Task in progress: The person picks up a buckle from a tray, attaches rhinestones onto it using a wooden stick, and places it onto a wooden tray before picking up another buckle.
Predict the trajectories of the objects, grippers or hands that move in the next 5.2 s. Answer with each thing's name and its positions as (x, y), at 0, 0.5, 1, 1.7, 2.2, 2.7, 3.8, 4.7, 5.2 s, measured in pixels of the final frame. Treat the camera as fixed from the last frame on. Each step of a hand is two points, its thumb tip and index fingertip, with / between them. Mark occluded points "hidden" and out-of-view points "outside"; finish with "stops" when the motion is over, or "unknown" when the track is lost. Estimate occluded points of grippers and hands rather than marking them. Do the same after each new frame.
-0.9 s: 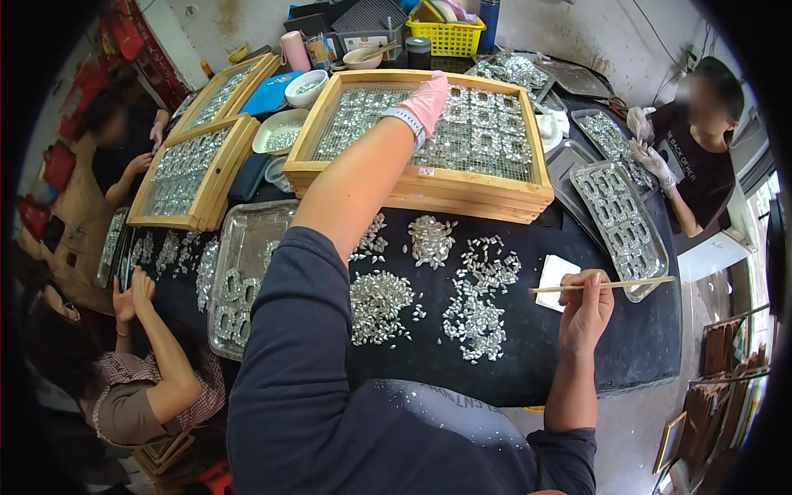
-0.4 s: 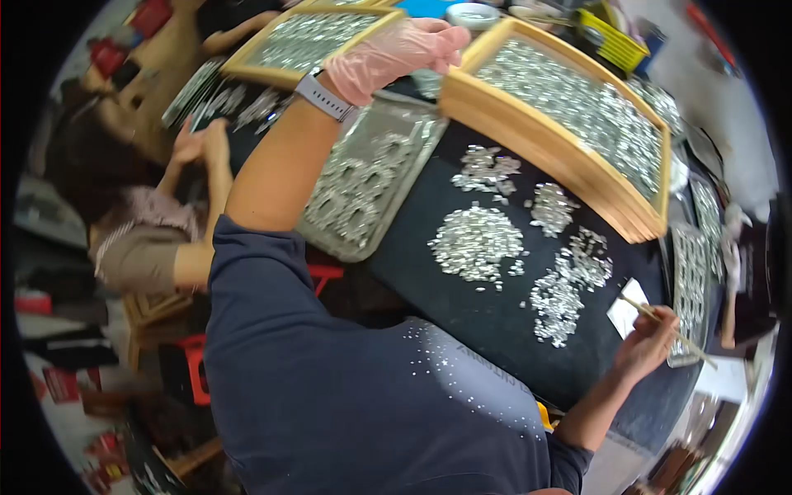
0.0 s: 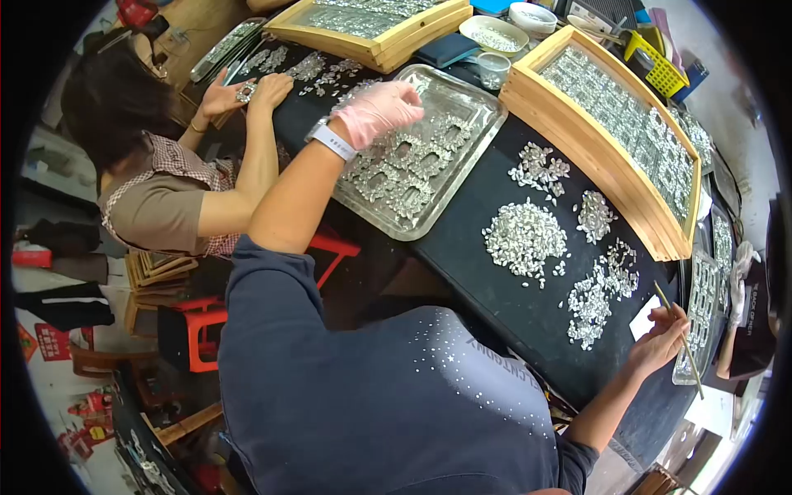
thin wooden stick: (679, 337) (678, 341) (679, 339) (608, 295) (656, 269) (657, 279) (602, 431) (618, 435) (624, 431)
rectangular rhinestone buckle: (450, 132) (459, 136) (451, 116) (524, 182) (518, 207) (548, 238) (550, 253) (544, 249) (541, 247)
left hand: (420, 112)/(415, 105) (455, 129)/(449, 110) (458, 107)/(459, 107) (504, 155)/(537, 163) (502, 185)/(524, 186) (538, 213)/(558, 223) (546, 233)/(571, 245) unknown
right hand: (686, 323)/(674, 304) (684, 321)/(671, 305) (685, 322)/(671, 306) (606, 294)/(604, 286) (646, 265)/(629, 266) (644, 281)/(623, 281) outside outside/(623, 491) outside/(636, 482)

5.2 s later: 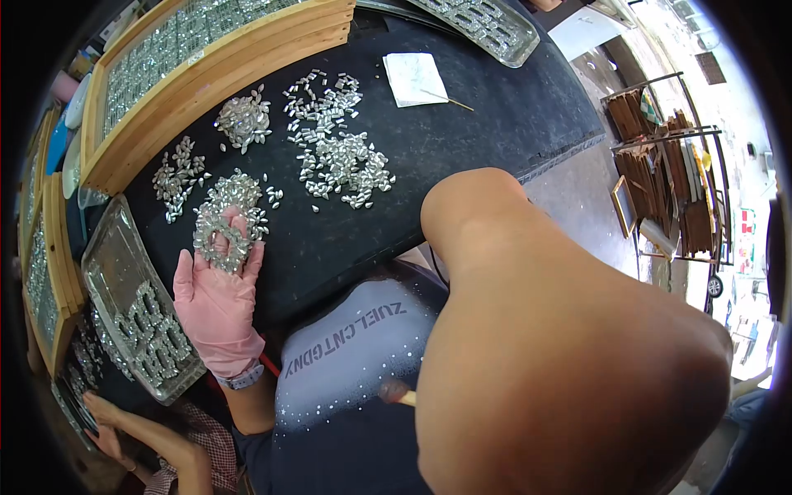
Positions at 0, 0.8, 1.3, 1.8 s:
thin wooden stick: (407, 397) (385, 417) (254, 256) (244, 161)
rectangular rhinestone buckle: (222, 243) (205, 207) (182, 234) (180, 256)
left hand: (183, 254)/(211, 214) (171, 219)/(198, 183) (155, 245)/(170, 214) (156, 269)/(170, 241)
right hand: (641, 408)/(558, 411) (668, 388)/(560, 385) (350, 145)/(199, 208) (211, 169)/(217, 188)

